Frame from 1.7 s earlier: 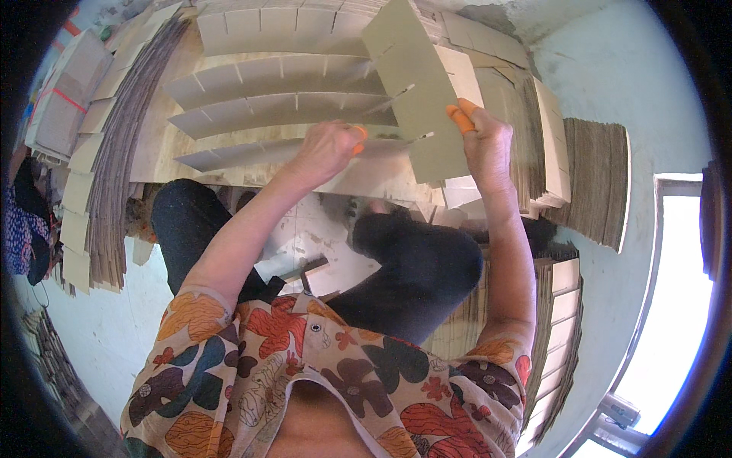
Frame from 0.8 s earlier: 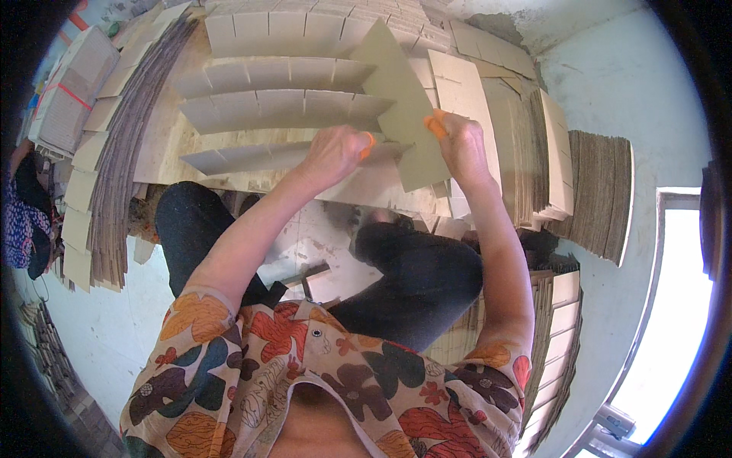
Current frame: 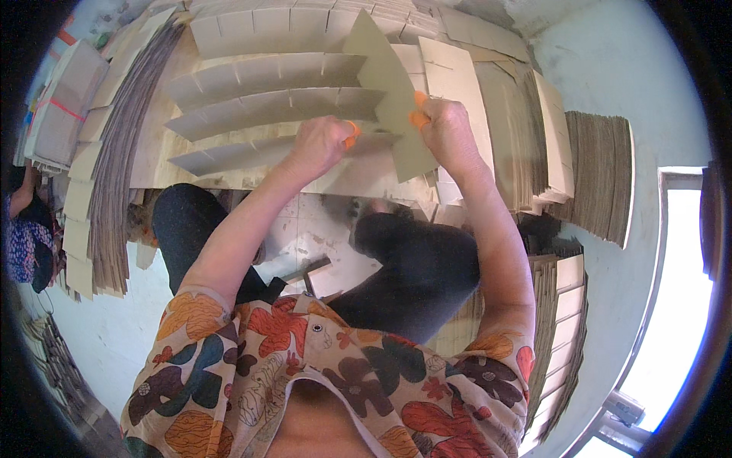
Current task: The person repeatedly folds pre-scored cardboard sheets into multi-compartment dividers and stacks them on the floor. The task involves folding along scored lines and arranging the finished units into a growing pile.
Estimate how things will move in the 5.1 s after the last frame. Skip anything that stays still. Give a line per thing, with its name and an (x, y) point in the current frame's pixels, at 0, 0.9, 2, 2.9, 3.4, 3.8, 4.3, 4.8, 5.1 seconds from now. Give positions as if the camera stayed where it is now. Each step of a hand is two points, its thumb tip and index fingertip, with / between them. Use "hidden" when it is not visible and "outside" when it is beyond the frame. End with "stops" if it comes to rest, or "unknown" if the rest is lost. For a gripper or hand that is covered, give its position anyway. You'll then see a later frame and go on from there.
cardboard divider grid: (309, 110) (313, 111) (318, 121) (315, 118) (306, 119) (294, 119) (292, 117) (293, 118) (301, 121)
short slotted cardboard strip: (391, 97) (394, 102) (394, 116) (393, 122) (393, 122) hidden hidden hidden hidden
short slotted cardboard strip: (457, 97) (457, 97) (457, 97) (470, 126) (500, 88) (366, 101) (359, 107) (346, 108) (348, 115)
left hand: (351, 142)/(355, 134) (353, 68)/(351, 57) (366, 142)/(362, 141) (315, 146)/(312, 126) (318, 149)/(318, 128) (324, 151)/(324, 143) (324, 143)/(324, 137) stops
right hand: (421, 120)/(419, 117) (417, 136)/(419, 125) (417, 152)/(412, 121) (503, 137)/(497, 142) (522, 118)/(537, 106) (411, 120)/(422, 87) (383, 110)/(388, 78) (373, 120)/(379, 114) (376, 115)/(379, 113)

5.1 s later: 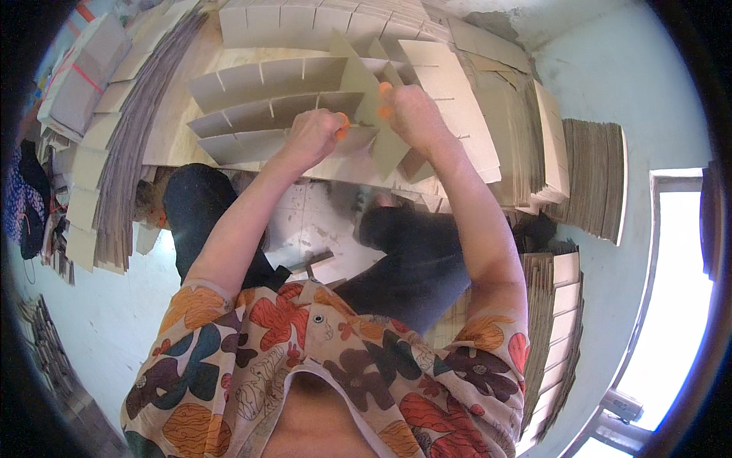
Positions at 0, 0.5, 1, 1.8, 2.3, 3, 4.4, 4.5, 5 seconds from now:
cardboard divider grid: (320, 110) (337, 113) (335, 112) (304, 115) (307, 112) (330, 113) (308, 119) (306, 119) (298, 120)
short slotted cardboard strip: (455, 105) (450, 105) (466, 110) (353, 85) (341, 93) (328, 118) hidden hidden hidden
short slotted cardboard strip: hidden hidden hidden (460, 115) (460, 115) (460, 115) (438, 99) (434, 103) (371, 63)
left hand: (340, 132)/(342, 127) (344, 139)/(346, 121) (324, 139)/(320, 122) (310, 142)/(310, 137) (319, 140)/(317, 136) (313, 144)/(313, 123) (282, 141)/(274, 124) (282, 142)/(273, 123) (272, 147)/(270, 141)
right hand: (392, 108)/(394, 107) (465, 105)/(485, 97) (492, 131)/(492, 135) (386, 96)/(390, 71) (369, 102)/(373, 80) (475, 108)/(493, 92) (472, 105)/(477, 112) (469, 110)/(471, 114) (429, 78)/(442, 65)

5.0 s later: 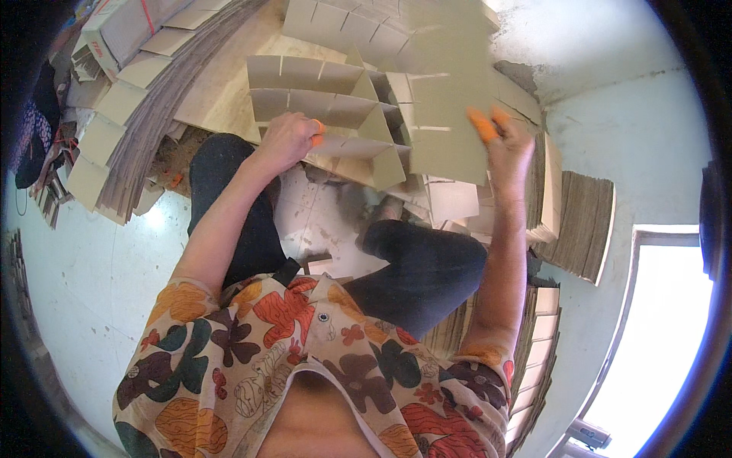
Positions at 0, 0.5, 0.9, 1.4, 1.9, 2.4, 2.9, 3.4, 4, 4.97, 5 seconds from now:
cardboard divider grid: (349, 120) (327, 118) (371, 120) (366, 123) (369, 112) (370, 110) (376, 117) (367, 112) (308, 104) (358, 101) (358, 101)
short slotted cardboard strip: (448, 92) (361, 96) (349, 97) (346, 98) (342, 99) (338, 98) (343, 108) (343, 108) hidden hidden hidden
short slotted cardboard strip: hidden (448, 133) (448, 133) (448, 133) (448, 133) (448, 133) (445, 136) (478, 143) (336, 72) (305, 80) (305, 80)
left hand: (318, 138)/(317, 132) (321, 138)/(320, 133) (322, 132)/(321, 134) (323, 131)/(323, 127) (323, 92)/(322, 82) (294, 65)/(293, 64) (309, 69)/(323, 46) (273, 87)/(276, 67) (286, 124)/(287, 107) (289, 122)/(292, 112) (289, 121)/(292, 112)
right hand: (477, 114)/(487, 106) (386, 107)/(390, 93) (362, 108)/(365, 107) (359, 108)/(363, 109) (361, 116)/(362, 113) (349, 110)/(351, 108) (454, 145)/(482, 129) (496, 153)/(499, 155) (364, 77)/(373, 45) (310, 84)/(315, 67) (309, 85)/(315, 69)

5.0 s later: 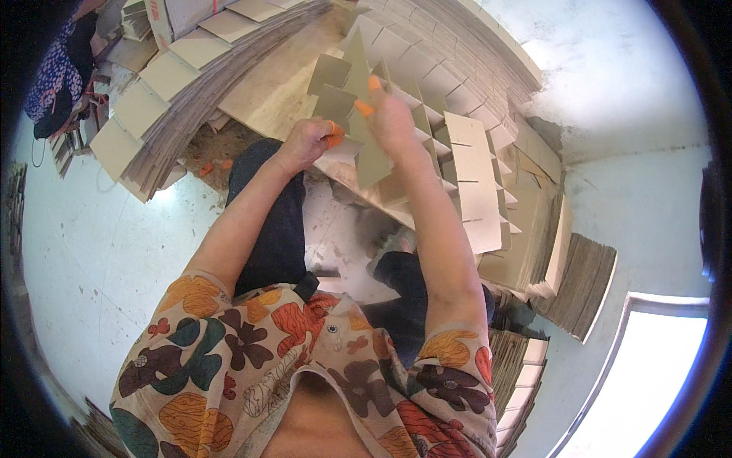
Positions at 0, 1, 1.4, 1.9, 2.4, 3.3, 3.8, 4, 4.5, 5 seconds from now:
cardboard divider grid: (406, 137) (412, 139) (407, 137) (413, 149) (410, 149) (430, 158) (400, 87) (231, 15) stops
short slotted cardboard strip: (366, 109) (359, 104) (357, 113) (357, 126) hidden hidden hidden hidden hidden hidden
short slotted cardboard strip: (474, 181) (474, 181) (474, 181) (474, 181) (479, 187) (537, 236) (556, 231) (533, 216) (488, 155) (510, 120)
left hand: (335, 141)/(340, 133) (337, 140)/(340, 132) (337, 141)/(341, 134) (333, 144)/(337, 131) (362, 158)/(401, 127) (388, 103)/(403, 101) (342, 92)/(369, 68) (244, 36)/(260, 9) (381, 115)/(381, 109) (467, 116)/(463, 110)
right hand: (364, 111)/(372, 97) (374, 113)/(372, 112) (365, 120)/(366, 110) (365, 139)/(370, 134) (481, 203)/(499, 194) (543, 246)/(540, 257) (558, 248)/(561, 251) (541, 229)/(546, 229) (502, 182)/(508, 168) (490, 170)/(514, 157)

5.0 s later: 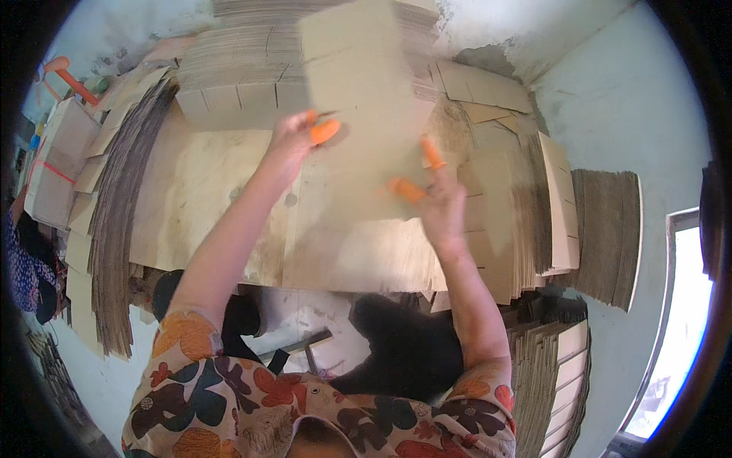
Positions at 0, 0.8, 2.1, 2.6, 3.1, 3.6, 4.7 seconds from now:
short slotted cardboard strip: (364, 109) (453, 106) (443, 115) (431, 118) (436, 124) (431, 120) (422, 128)
long slotted cardboard strip: (269, 101) (299, 116) (306, 141) (322, 159) (351, 176) (352, 197) (352, 206)
long slotted cardboard strip: hidden hidden (310, 104) (310, 104) (310, 103) (306, 112) (345, 162)
left hand: (336, 125)/(332, 118) (372, 108)/(369, 104) (366, 134)/(370, 134) (384, 153)/(387, 153) (384, 120)/(382, 103) (361, 100)/(367, 97) (361, 90)/(362, 81)
right hand: (400, 179)/(429, 139) (451, 163)/(488, 136) (440, 171)/(472, 140) (430, 181)/(444, 158) (430, 190)/(448, 167) (431, 191)/(454, 158) (427, 212)/(441, 181)

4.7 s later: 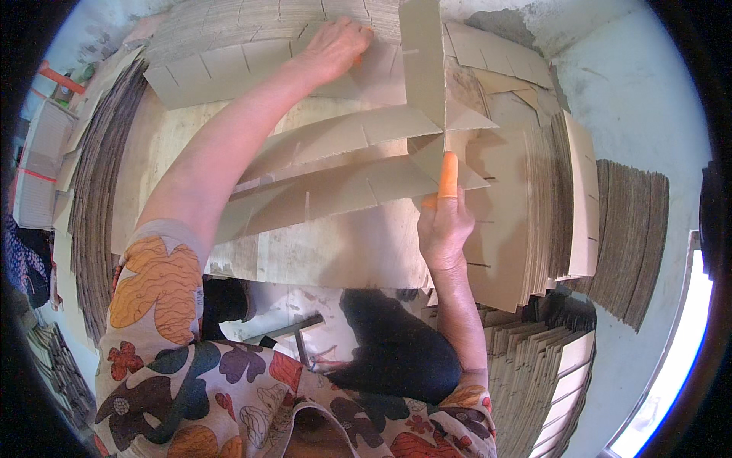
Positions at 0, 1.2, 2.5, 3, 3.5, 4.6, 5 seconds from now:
short slotted cardboard strip: (426, 97) (426, 97) (429, 176) (427, 229) (422, 213) hidden hidden
long slotted cardboard strip: (332, 192) (332, 191) (320, 240) (317, 243) (312, 231) (291, 243) (293, 239)
long slotted cardboard strip: (326, 137) (327, 138) (306, 207) (298, 286) (236, 308) stops
long slotted cardboard strip: (274, 63) (282, 68) (276, 151) (289, 209) (233, 224) (233, 224) (224, 216)
short slotted cardboard strip: (498, 218) (498, 218) (498, 218) (498, 218) (502, 208) (435, 191) (425, 184)
left hand: (354, 52)/(356, 42) (368, 50)/(373, 44) (368, 129)/(369, 117) (278, 228)/(273, 182) (276, 240)/(275, 229) (294, 255)/(291, 245) (298, 169)/(301, 149)
right hand: (428, 200)/(446, 163) (430, 199)/(450, 153) (462, 253)/(457, 208) (514, 239)/(531, 226) (513, 241)/(534, 234) (477, 242)/(508, 191) (475, 235)/(497, 180)

